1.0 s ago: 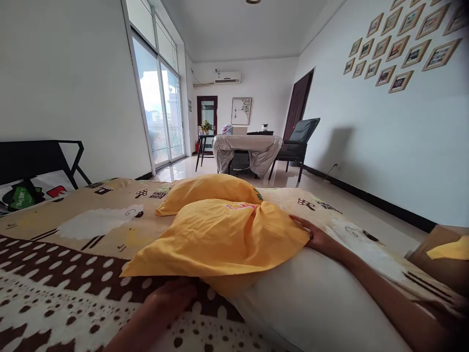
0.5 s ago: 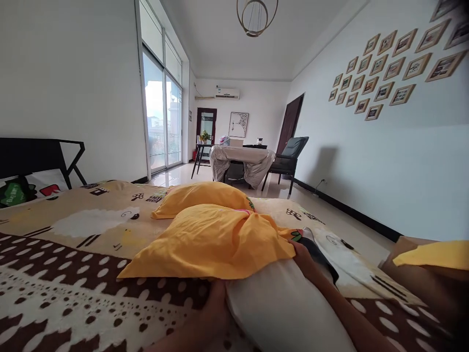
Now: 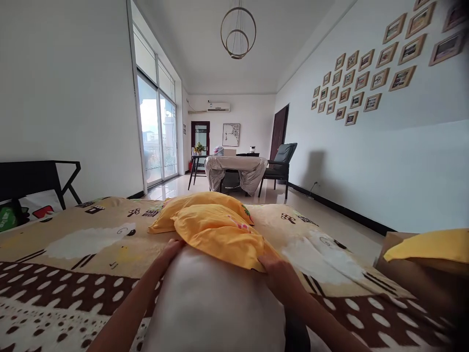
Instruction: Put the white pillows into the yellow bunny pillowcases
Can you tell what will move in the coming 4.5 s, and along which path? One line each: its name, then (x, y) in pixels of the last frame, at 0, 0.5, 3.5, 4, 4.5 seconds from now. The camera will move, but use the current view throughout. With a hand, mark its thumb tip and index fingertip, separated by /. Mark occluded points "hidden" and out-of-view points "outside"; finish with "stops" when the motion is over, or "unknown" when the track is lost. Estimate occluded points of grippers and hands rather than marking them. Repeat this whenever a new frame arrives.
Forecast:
white pillow: (218, 303) (257, 299) hidden (218, 320) hidden
yellow bunny pillowcase: (220, 235) (218, 247) hidden (227, 255) (228, 252)
left hand: (189, 239)/(188, 238) (219, 304)/(227, 299) unknown
right hand: (270, 270)/(260, 269) outside/(204, 326) unknown

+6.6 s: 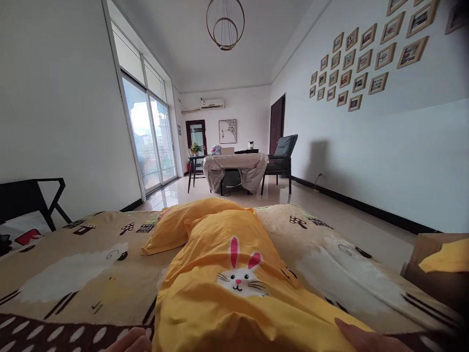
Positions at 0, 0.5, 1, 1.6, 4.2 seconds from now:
white pillow: hidden hidden (232, 309) (232, 309) (228, 263)
yellow bunny pillowcase: hidden hidden (237, 246) (229, 237) (225, 239)

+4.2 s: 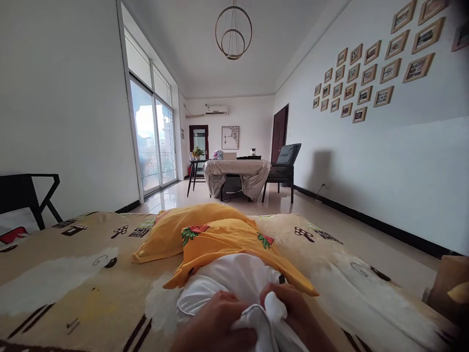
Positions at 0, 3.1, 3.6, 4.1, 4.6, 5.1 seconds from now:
white pillow: (231, 284) hidden outside (195, 347) outside outside
yellow bunny pillowcase: (231, 244) (231, 244) (231, 244) (231, 244) (231, 244) (233, 260)

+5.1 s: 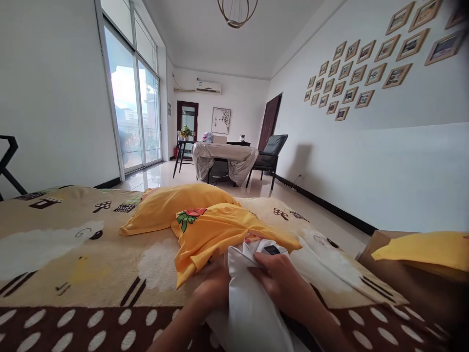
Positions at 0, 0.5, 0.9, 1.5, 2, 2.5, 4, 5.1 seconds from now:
white pillow: (249, 298) (257, 285) (237, 288) (236, 288) (240, 268) (244, 265) (281, 262) (245, 288)
yellow bunny pillowcase: (224, 231) (233, 223) (238, 219) (234, 220) (233, 221) (234, 222) (219, 209) (228, 223)
left hand: (252, 288)/(245, 285) (237, 276)/(242, 276) (221, 241)/(225, 240) (220, 240)/(222, 237) (219, 237)/(216, 239) (213, 237)/(213, 236) (216, 254)/(217, 255) (205, 279)/(208, 283)
right hand: (252, 266)/(260, 282) (259, 252)/(254, 255) (241, 269)/(240, 271) (239, 264)/(243, 272) (227, 284)/(235, 288) (220, 302)/(232, 301) (306, 225)/(314, 237) (242, 250)/(248, 258)

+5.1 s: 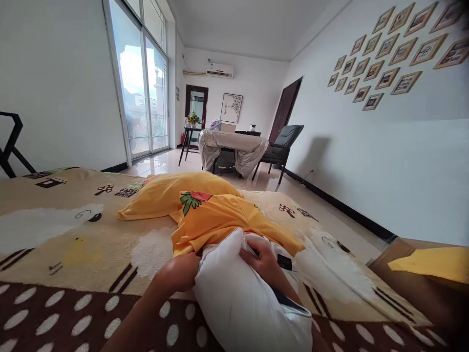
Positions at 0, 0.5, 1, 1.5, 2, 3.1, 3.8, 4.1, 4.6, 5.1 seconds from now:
white pillow: (238, 291) (225, 295) (231, 302) (231, 300) (229, 305) (249, 307) (251, 296) (253, 296) (256, 292) (242, 292)
yellow bunny pillowcase: (224, 219) (228, 216) (227, 218) (229, 218) (229, 219) (237, 223) (237, 216) stops
left hand: (195, 274)/(199, 279) (216, 240)/(216, 239) (209, 244)/(209, 246) (218, 246)/(208, 243) (222, 242)/(216, 246) (235, 259)/(237, 265) (214, 253)/(225, 240) (217, 247)/(220, 241) (215, 254)/(221, 250) (204, 244)/(204, 248)
right hand: (239, 249)/(244, 257) (229, 257)/(237, 268) (230, 253)/(237, 264) (230, 257)/(238, 267) (229, 262)/(236, 272) (262, 245)/(258, 257) (266, 238)/(271, 252) (264, 239)/(269, 252) (272, 235)/(277, 246) (261, 242)/(260, 253)

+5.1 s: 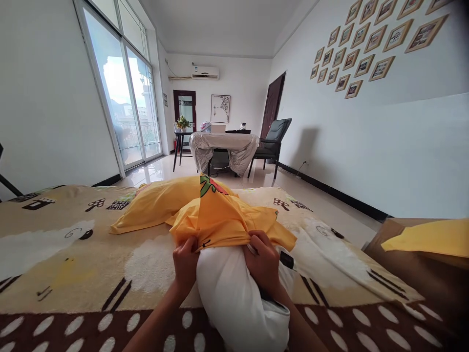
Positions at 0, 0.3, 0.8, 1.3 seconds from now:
white pillow: (234, 293) (251, 289) (241, 299) (244, 308)
left hand: (195, 249)/(196, 253) (222, 249)/(219, 248) (211, 257)/(216, 265) (219, 265)/(220, 240)
right hand: (249, 241)/(248, 251) (265, 229)/(267, 241) (252, 244)/(252, 254) (242, 251)/(242, 260)

